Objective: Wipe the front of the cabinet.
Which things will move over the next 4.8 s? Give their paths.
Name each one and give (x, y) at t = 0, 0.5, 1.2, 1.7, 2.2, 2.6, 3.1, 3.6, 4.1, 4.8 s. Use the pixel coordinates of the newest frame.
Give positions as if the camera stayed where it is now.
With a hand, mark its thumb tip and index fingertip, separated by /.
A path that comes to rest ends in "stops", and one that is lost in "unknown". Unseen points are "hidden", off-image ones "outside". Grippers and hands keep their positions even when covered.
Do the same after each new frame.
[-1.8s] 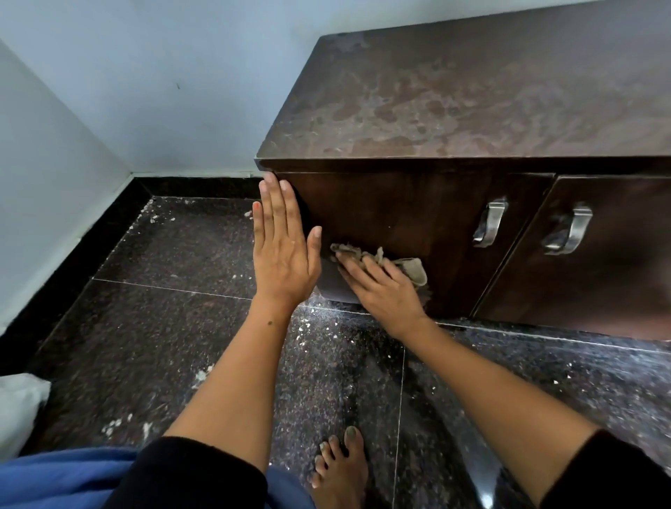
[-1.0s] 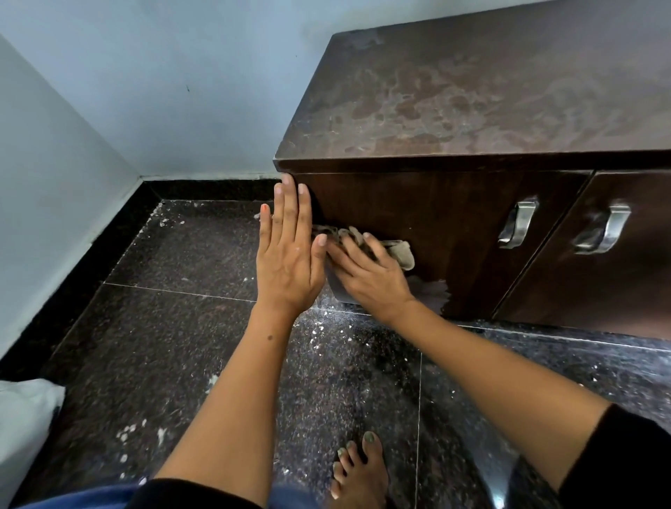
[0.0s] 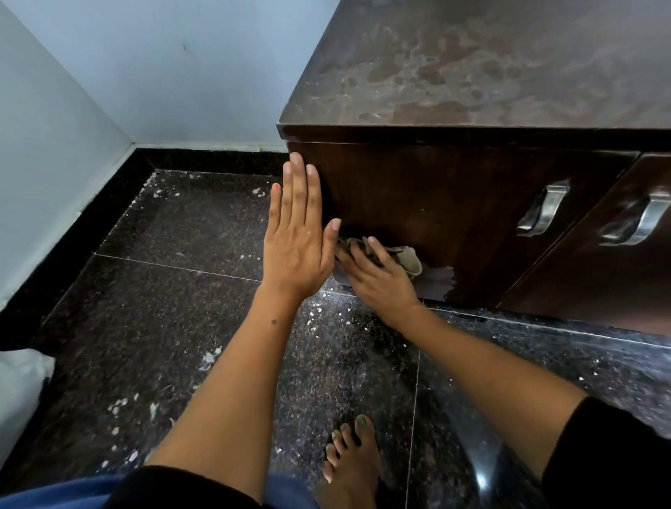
green checked rag: (380, 257) (389, 260) (424, 247) (426, 224) (391, 257) (392, 271) (383, 284) (365, 275) (391, 278) (425, 272)
left hand: (332, 215)/(305, 167) (341, 212)/(306, 168) (345, 213)/(308, 171) (345, 212)/(309, 169) (341, 221)/(319, 174) (354, 218)/(319, 175) (352, 217)/(318, 177) (346, 218)/(319, 176) (353, 221)/(320, 179) (377, 228)/(343, 184)
right hand: (357, 277)/(344, 255) (367, 274)/(352, 252) (408, 256)/(387, 232) (404, 238)/(385, 209) (366, 276)/(345, 250) (362, 292)/(348, 268) (355, 308)/(337, 279) (341, 297)/(322, 270) (366, 301)/(346, 276) (408, 295)/(379, 278)

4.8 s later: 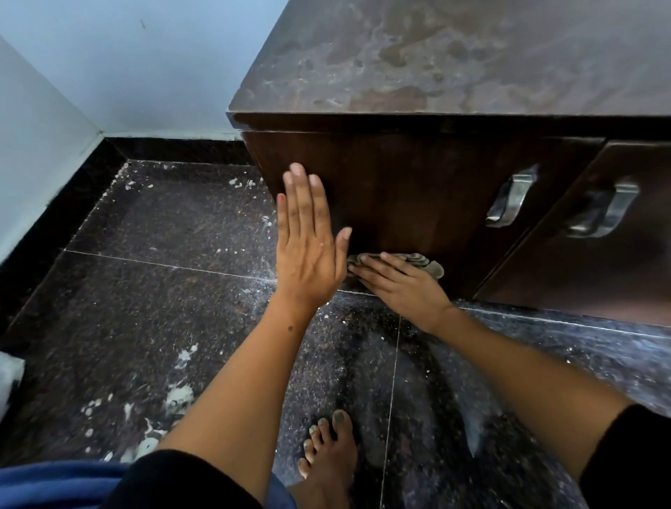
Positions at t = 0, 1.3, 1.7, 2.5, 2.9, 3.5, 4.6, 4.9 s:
green checked rag: (401, 264) (468, 290) (437, 292) (422, 229) (410, 177) (427, 172) (316, 208) (424, 260)
left hand: (345, 221)/(307, 176) (392, 239)/(375, 191) (394, 241)/(375, 191) (373, 229)/(344, 177) (356, 226)/(322, 175) (317, 211)/(280, 167) (275, 194)/(227, 152) (389, 220)/(361, 164)
right hand: (384, 289)/(354, 272) (458, 312)/(432, 284) (413, 316)/(392, 295) (402, 241)/(385, 215) (382, 204)/(380, 147) (400, 192)/(424, 129) (293, 241)/(263, 211) (400, 286)/(371, 255)

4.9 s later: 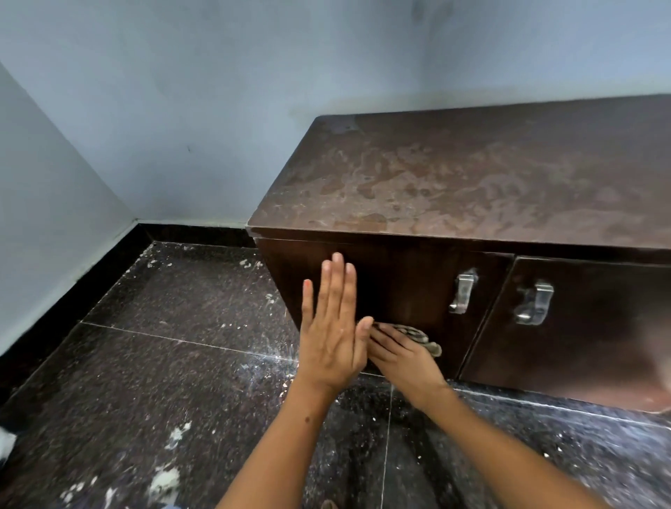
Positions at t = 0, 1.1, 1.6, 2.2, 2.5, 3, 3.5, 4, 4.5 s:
green checked rag: (406, 339) (465, 356) (481, 312) (480, 331) (490, 365) outside outside outside outside
left hand: (364, 307)/(343, 262) (423, 315)/(402, 269) (423, 314)/(401, 269) (433, 316)/(403, 268) (437, 318)/(420, 266) (499, 309)/(490, 253) (530, 313)/(526, 258) (515, 313)/(520, 257) (517, 314)/(523, 257)
right hand: (386, 363)/(358, 334) (483, 392)/(479, 340) (454, 350)/(497, 300) (449, 368)/(492, 311) (477, 391)/(523, 348) (603, 315)/outside outside outside outside

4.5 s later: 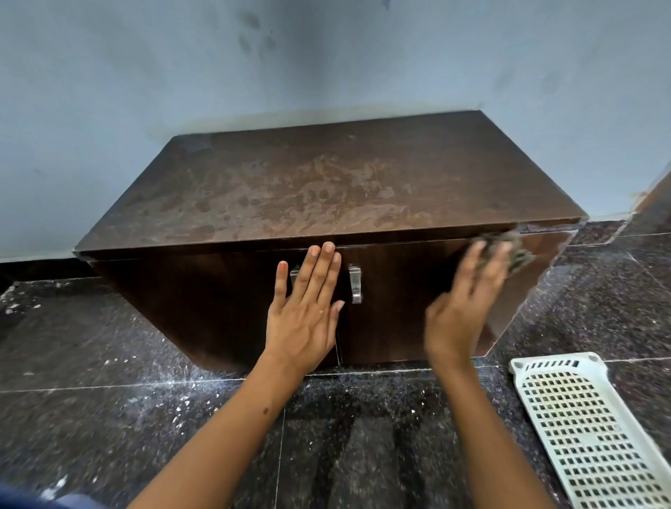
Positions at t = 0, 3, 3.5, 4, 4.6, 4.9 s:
green checked rag: (497, 257) (378, 361) (375, 351) (391, 313) (373, 284) (389, 323)
left hand: (339, 295)/(332, 248) (351, 302)/(335, 257) (340, 304)/(333, 258) (320, 301)/(312, 256) (318, 301)/(311, 257) (305, 302)/(296, 256)
right hand: (459, 296)/(486, 241) (401, 353)/(387, 348) (399, 348)/(387, 342) (362, 336)/(369, 297) (355, 298)/(340, 272) (388, 356)/(366, 314)

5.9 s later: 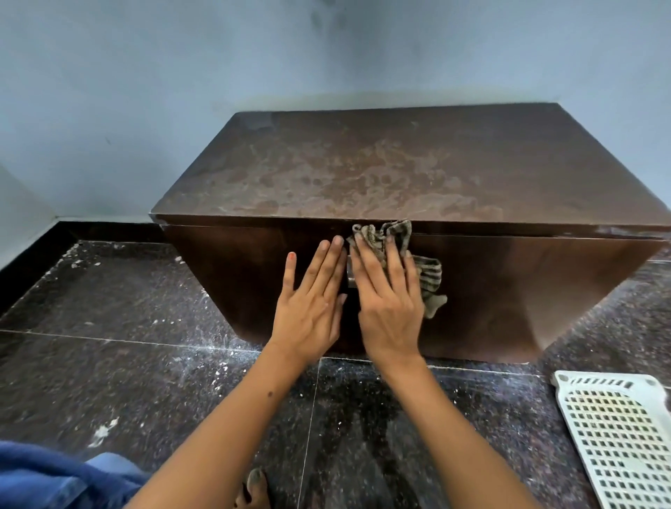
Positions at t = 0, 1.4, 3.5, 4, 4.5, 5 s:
green checked rag: (398, 264) (595, 244) (549, 275) (519, 276) (491, 277) (417, 265)
left hand: (342, 290)/(338, 246) (428, 302)/(424, 256) (377, 294)/(357, 249) (362, 297)/(352, 251) (322, 301)/(310, 259) (296, 294)/(279, 256)
right hand: (373, 268)/(359, 239) (563, 288)/(571, 231) (485, 292)/(558, 269) unknown

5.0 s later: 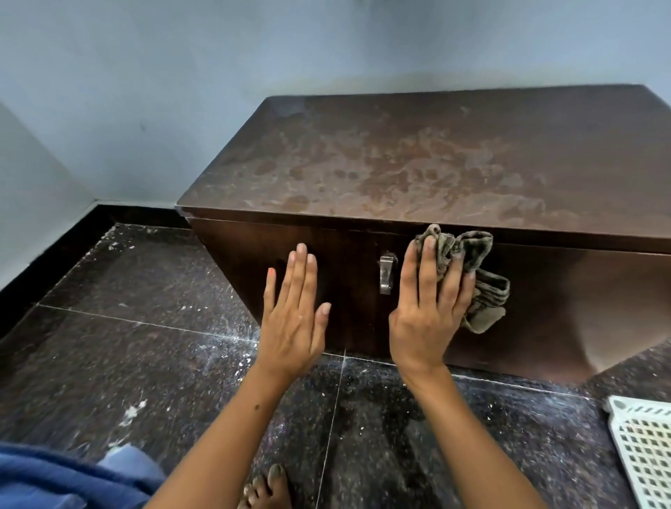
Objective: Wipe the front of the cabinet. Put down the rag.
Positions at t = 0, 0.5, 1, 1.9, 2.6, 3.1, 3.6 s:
green checked rag: (463, 275) (408, 329) (332, 253) (459, 372) (501, 346) (567, 399) outside
left hand: (323, 297)/(308, 254) (314, 295)/(297, 253) (278, 280)/(250, 242) (397, 362)/(390, 318) (494, 339)/(477, 334) (562, 377)/(537, 373) outside/(653, 457)
right hand: (425, 275)/(424, 238) (400, 357)/(377, 310) (306, 266)/(293, 233) (437, 380)/(412, 358) (523, 344)/(492, 328) (590, 378)/(551, 373) outside

